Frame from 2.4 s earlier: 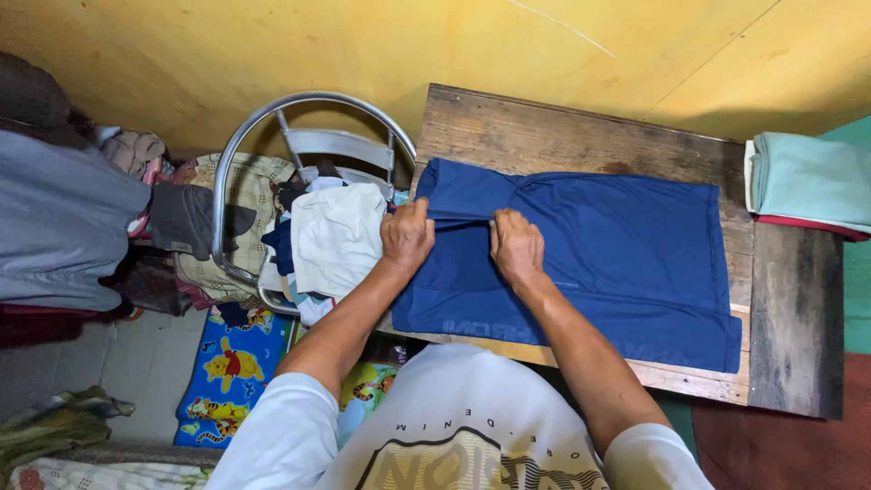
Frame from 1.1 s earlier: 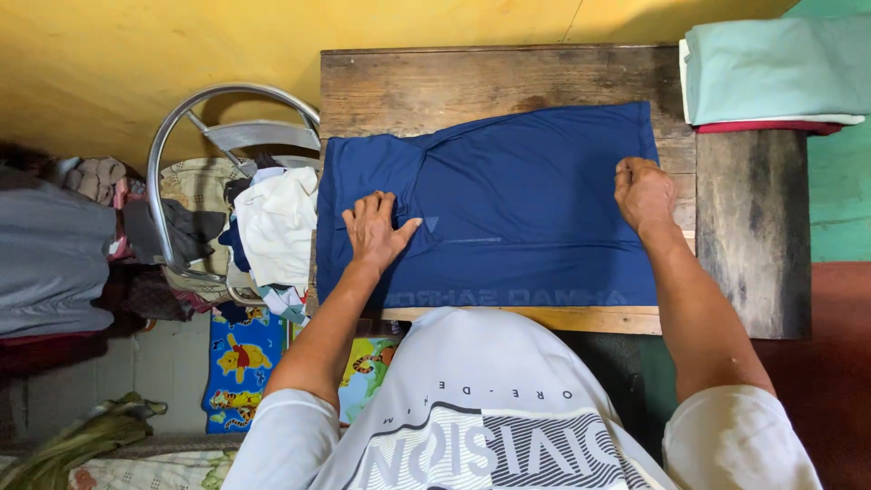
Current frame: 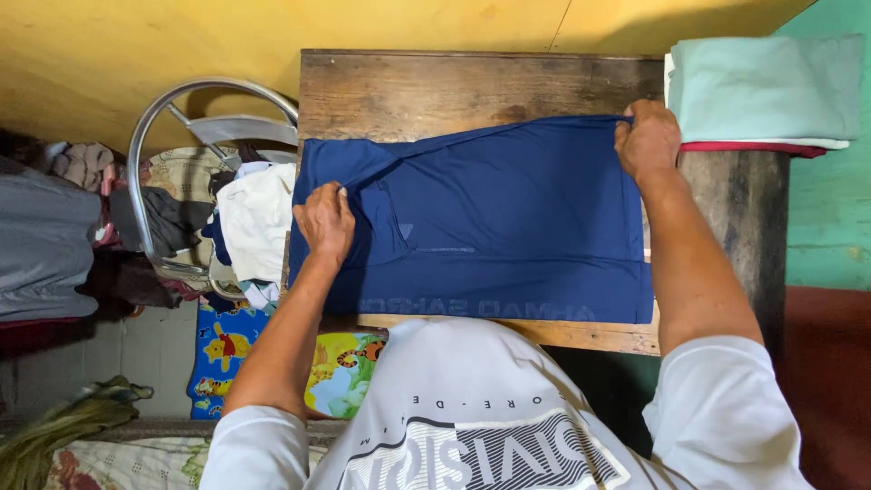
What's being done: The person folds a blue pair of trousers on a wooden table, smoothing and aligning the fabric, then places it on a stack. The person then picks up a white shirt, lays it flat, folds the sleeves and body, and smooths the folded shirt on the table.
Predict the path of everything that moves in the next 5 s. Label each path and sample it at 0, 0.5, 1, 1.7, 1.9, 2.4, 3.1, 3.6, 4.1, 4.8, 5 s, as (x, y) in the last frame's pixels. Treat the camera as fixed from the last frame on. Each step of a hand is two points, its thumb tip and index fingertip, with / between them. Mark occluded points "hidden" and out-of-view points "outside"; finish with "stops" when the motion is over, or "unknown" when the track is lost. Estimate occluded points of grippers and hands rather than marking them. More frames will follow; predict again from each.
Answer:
navy blue garment: (474, 225) (467, 246) (466, 249) (463, 251) (463, 252) (464, 253) (477, 249) (474, 252) (481, 250) stops
left hand: (342, 192)/(340, 188) (354, 268)/(351, 265) (346, 272)/(343, 271) (352, 285)/(348, 286) (347, 280)/(343, 282) (365, 294)/(354, 290) (333, 271)/(316, 257) (317, 276)/(312, 274) (313, 273)/(309, 272) (307, 270)/(310, 273) (307, 267)/(308, 272)
right hand: (622, 123)/(630, 114) (634, 241)/(633, 232) (641, 241)/(639, 234) (640, 246)/(640, 239) (651, 241)/(649, 234) (641, 263)/(641, 251) (533, 262)/(528, 250) (535, 261)/(527, 250) (497, 262)/(495, 250) (355, 259)/(351, 256) (360, 258)/(357, 259)

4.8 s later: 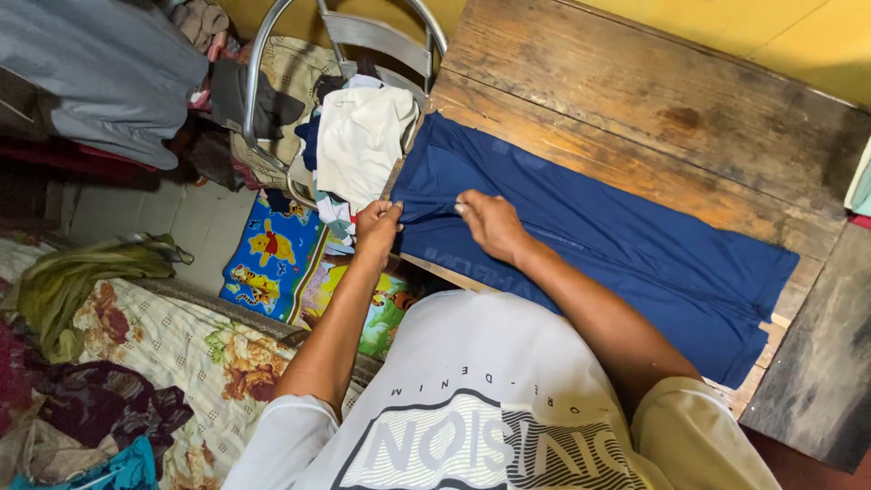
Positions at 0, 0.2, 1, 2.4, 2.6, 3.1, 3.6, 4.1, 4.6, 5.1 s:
left hand: (399, 202)/(398, 206) (401, 200)/(398, 205) (398, 215)/(394, 222) (419, 106)/(420, 110) (420, 110)/(401, 103) (458, 204)/(436, 171) (458, 208)/(434, 173) (452, 217)/(425, 179) (449, 220)/(423, 180) (449, 228)/(423, 183)
right hand: (459, 209)/(455, 205) (465, 210)/(459, 210) (449, 243)/(450, 237) (560, 214)/(576, 194) (561, 215)/(575, 194) (560, 215)/(576, 194) (513, 185)/(517, 155) (497, 186)/(505, 150) (457, 157)/(460, 126) (452, 169)/(460, 135)

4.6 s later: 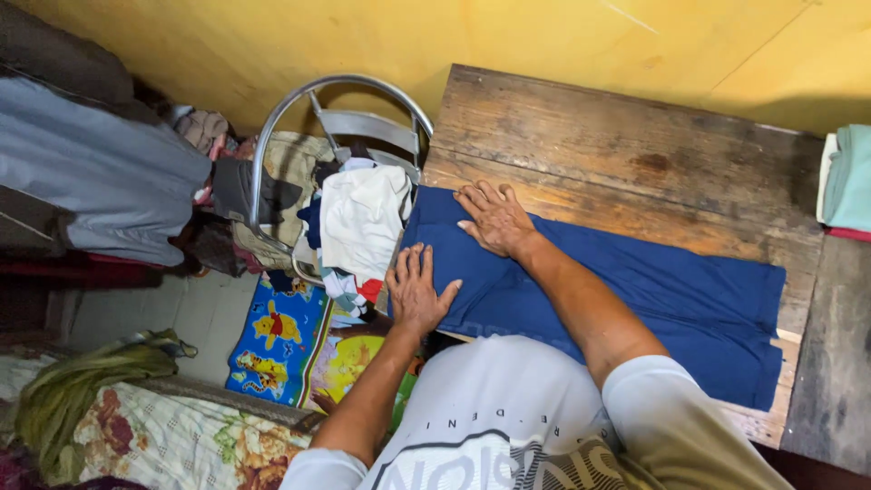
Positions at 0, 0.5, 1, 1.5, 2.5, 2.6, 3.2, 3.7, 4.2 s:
left hand: (460, 282)/(429, 248) (460, 289)/(429, 250) (475, 233)/(457, 203) (472, 238)/(450, 206) (491, 298)/(481, 294) (490, 304)/(481, 300) (459, 315)/(455, 316) (493, 278)/(482, 258) (506, 244)/(474, 211)
right hand: (459, 223)/(457, 195) (456, 235)/(458, 203) (589, 250)/(605, 229) (715, 267)/(752, 255) (640, 282)/(656, 259) (641, 281)/(656, 260) (641, 279)/(656, 259) (627, 252)/(643, 227) (634, 244)/(642, 241)

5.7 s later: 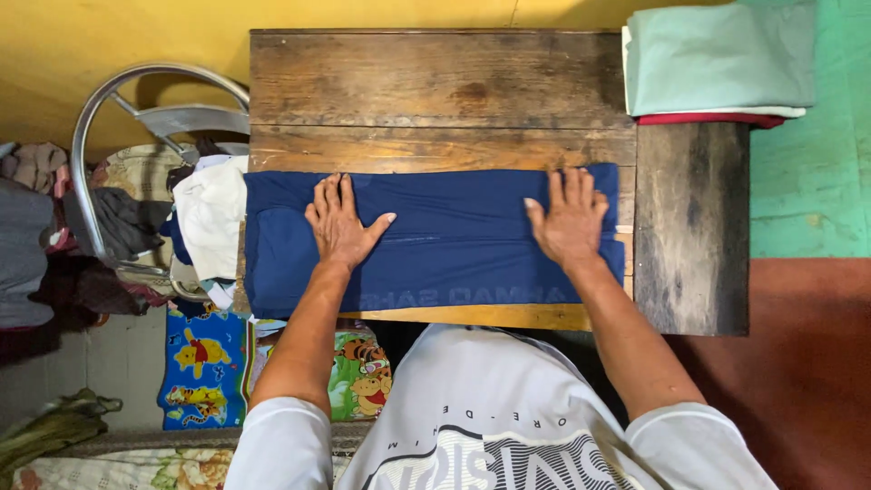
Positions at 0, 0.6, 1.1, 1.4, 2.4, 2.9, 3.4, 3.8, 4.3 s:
navy blue garment: (435, 240) (442, 239) (444, 240) (442, 241) (476, 232) stops
left hand: (390, 219)/(347, 178) (392, 214)/(365, 179) (428, 247)/(413, 223) (421, 233)/(410, 214) (373, 251)/(355, 227) stops
right hand: (529, 200)/(553, 173) (551, 197)/(575, 170) (550, 196)/(577, 172) (508, 219)/(525, 187) (546, 221)/(563, 190) (477, 255)/(482, 221) (601, 224)/(626, 194) (432, 218)/(435, 186) (583, 159)/(613, 136)

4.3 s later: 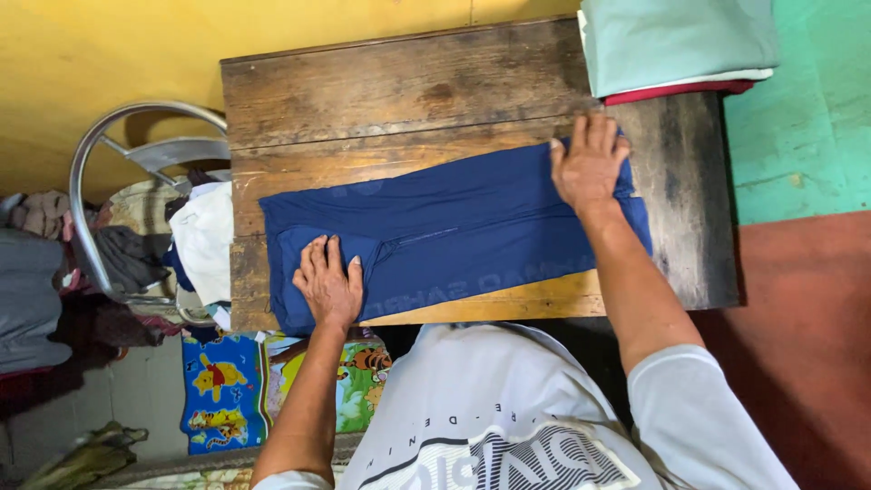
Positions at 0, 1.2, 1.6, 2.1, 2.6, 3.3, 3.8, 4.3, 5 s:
left hand: (355, 260)/(336, 239) (375, 229)/(345, 205) (382, 240)/(375, 220) (382, 239)/(359, 209) (377, 239)/(358, 208) (445, 252)/(434, 229) (429, 228)/(414, 206) (396, 209)/(386, 185) (396, 213)/(365, 181)
right hand: (553, 142)/(581, 117) (528, 173)/(540, 147) (425, 181)/(425, 161) (428, 167)/(434, 162) (443, 166)/(447, 154) (448, 165)/(454, 162) (465, 164)/(473, 139) (443, 183)/(441, 161) (461, 204)/(466, 170)

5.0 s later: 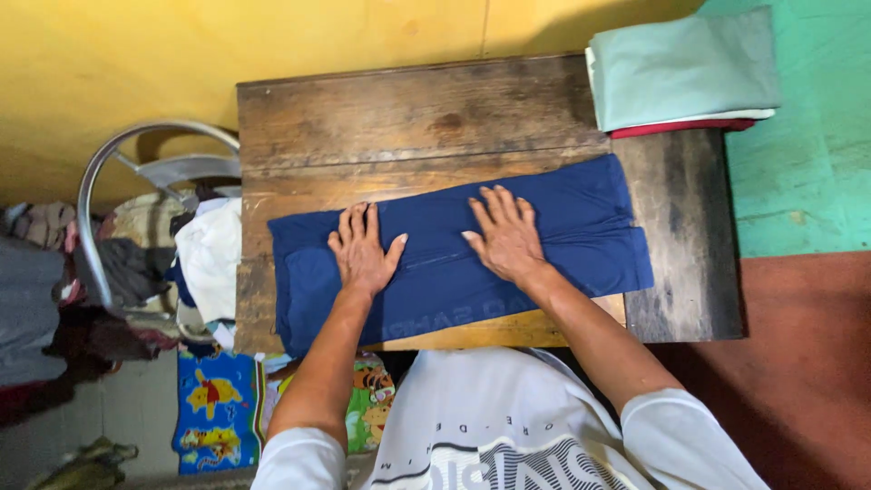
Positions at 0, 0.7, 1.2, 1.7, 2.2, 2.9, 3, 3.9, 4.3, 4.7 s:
left hand: (403, 238)/(374, 206) (402, 237)/(373, 205) (400, 239)/(372, 206) (336, 245)/(313, 219) (323, 241)/(291, 218) (334, 293)/(310, 274) (333, 290)/(308, 273) (332, 291)/(310, 275) (333, 291)/(308, 275) (299, 315)/(271, 299)
right hand: (468, 231)/(474, 198) (571, 198)/(592, 167) (565, 205)/(602, 164) (566, 200)/(606, 160) (567, 198)/(604, 161) (612, 208)/(646, 192) (600, 203)/(640, 191) (593, 214)/(610, 213) (593, 204)/(610, 210) (600, 203)/(617, 203)

